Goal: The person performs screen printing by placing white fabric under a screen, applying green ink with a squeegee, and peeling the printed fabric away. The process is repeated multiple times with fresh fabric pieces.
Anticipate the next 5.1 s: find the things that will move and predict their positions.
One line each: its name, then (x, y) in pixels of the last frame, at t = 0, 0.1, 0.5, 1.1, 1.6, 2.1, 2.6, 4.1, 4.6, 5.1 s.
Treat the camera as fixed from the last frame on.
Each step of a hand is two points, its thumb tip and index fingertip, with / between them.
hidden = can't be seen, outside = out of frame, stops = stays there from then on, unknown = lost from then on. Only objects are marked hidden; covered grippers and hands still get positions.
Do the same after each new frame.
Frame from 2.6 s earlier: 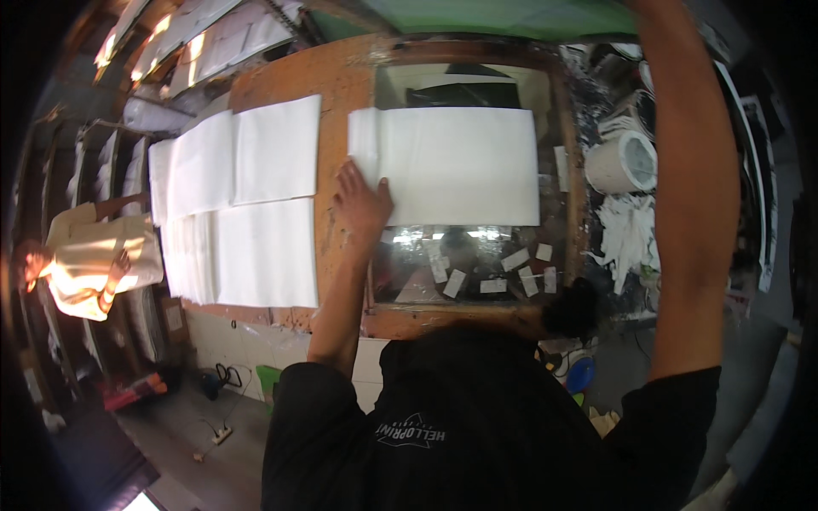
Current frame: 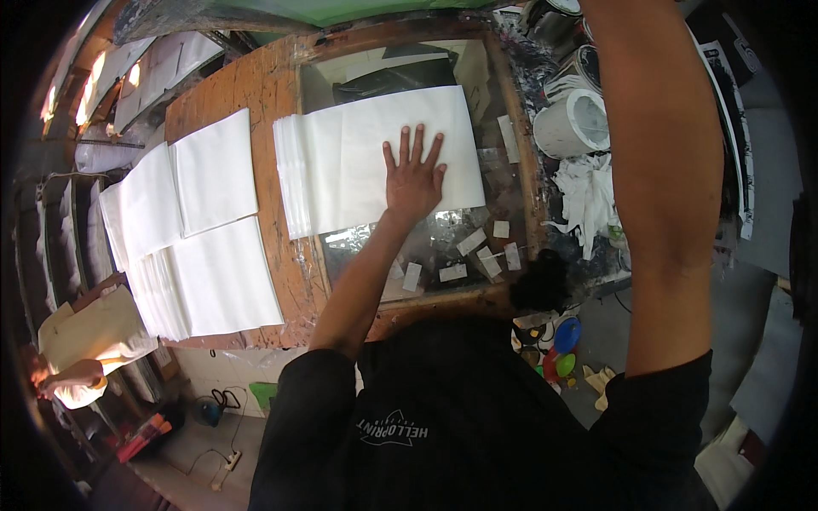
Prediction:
screen printing frame with green mesh: hidden hidden (373, 0) (368, 1) outside outside (377, 0) (414, 127) (414, 127) (406, 114)
wooden squeegee: hidden hidden hidden hidden hidden hidden hidden (390, 71) (393, 53) (400, 190)
white fabric sheet: (386, 158) (391, 159) (418, 181) (412, 184) (410, 158) (406, 152) (387, 168) hidden hidden hidden
left hand: (444, 161)/(437, 127) (455, 171)/(445, 134) (502, 203)/(490, 161) (501, 244)/(503, 232) (450, 198)/(444, 173) (455, 200)/(447, 173) (450, 197)/(430, 167) (398, 263)/(390, 261) (396, 270)/(389, 256) (370, 251)/(367, 242)

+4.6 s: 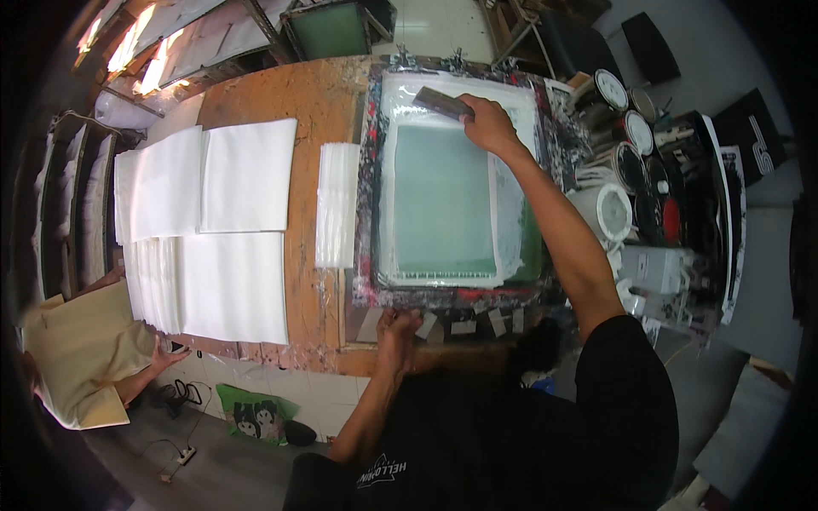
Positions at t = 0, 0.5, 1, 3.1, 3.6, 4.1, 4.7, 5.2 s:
screen printing frame with green mesh: (454, 185) (465, 183) (411, 53) hidden hidden (491, 95) (516, 66) (514, 65)
wooden squeegee: (450, 107) (456, 258) hidden hidden hidden hidden hidden hidden
left hand: (409, 317)/(404, 302) (410, 304)/(407, 295) (368, 207)/(368, 203) (541, 379)/(549, 365) (522, 356)/(525, 349) (494, 269)/(491, 274) (495, 243)/(489, 233) (470, 262)/(461, 231)
right hand: (465, 123)/(455, 106) (465, 274)/(468, 254) (508, 10)/(548, 71) unknown

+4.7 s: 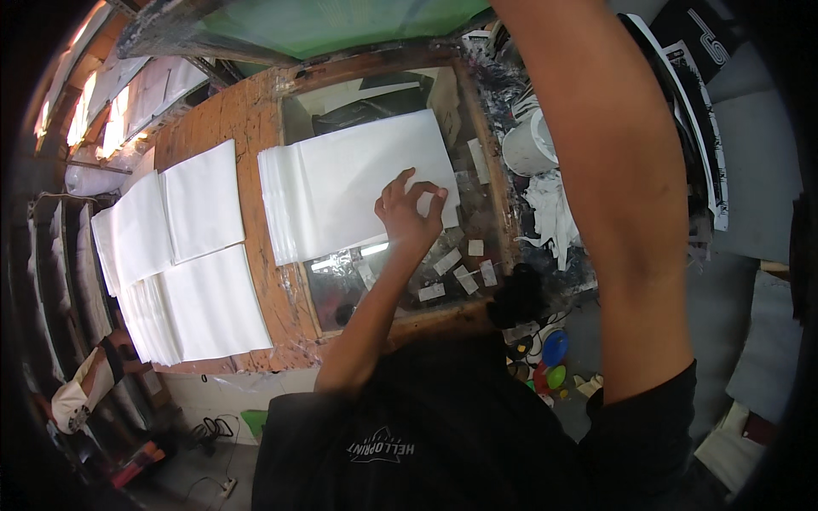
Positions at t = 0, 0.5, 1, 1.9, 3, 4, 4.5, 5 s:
screen printing frame with green mesh: (345, 20) (346, 21) (346, 21) (387, 160) (388, 155) (260, 49) (338, 19) (331, 41)
wooden squeegee: hidden hidden hidden (399, 249) (363, 93) hidden hidden hidden
white fabric sheet: (364, 183) (366, 184) (362, 186) hidden hidden (349, 185) (196, 205) (188, 269)
left hand: (440, 199)/(432, 192) (424, 226)/(406, 198) (426, 227)/(401, 197) (369, 276)/(372, 268) (372, 287)/(363, 280) (312, 197)/(312, 198) (183, 203)/(161, 200) (504, 319)/(507, 308)

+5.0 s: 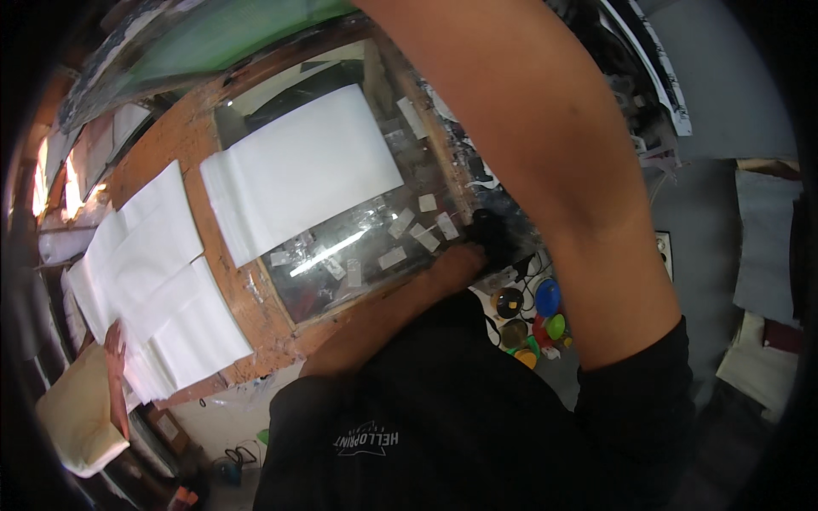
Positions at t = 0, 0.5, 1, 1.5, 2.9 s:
screen printing frame with green mesh: (230, 34) (229, 27) (238, 25) (246, 24) (321, 138)
left hand: (479, 273)/(480, 262) (383, 172)/(371, 170) (373, 196)/(347, 175) (377, 194)/(345, 172) (330, 261)/(332, 262)

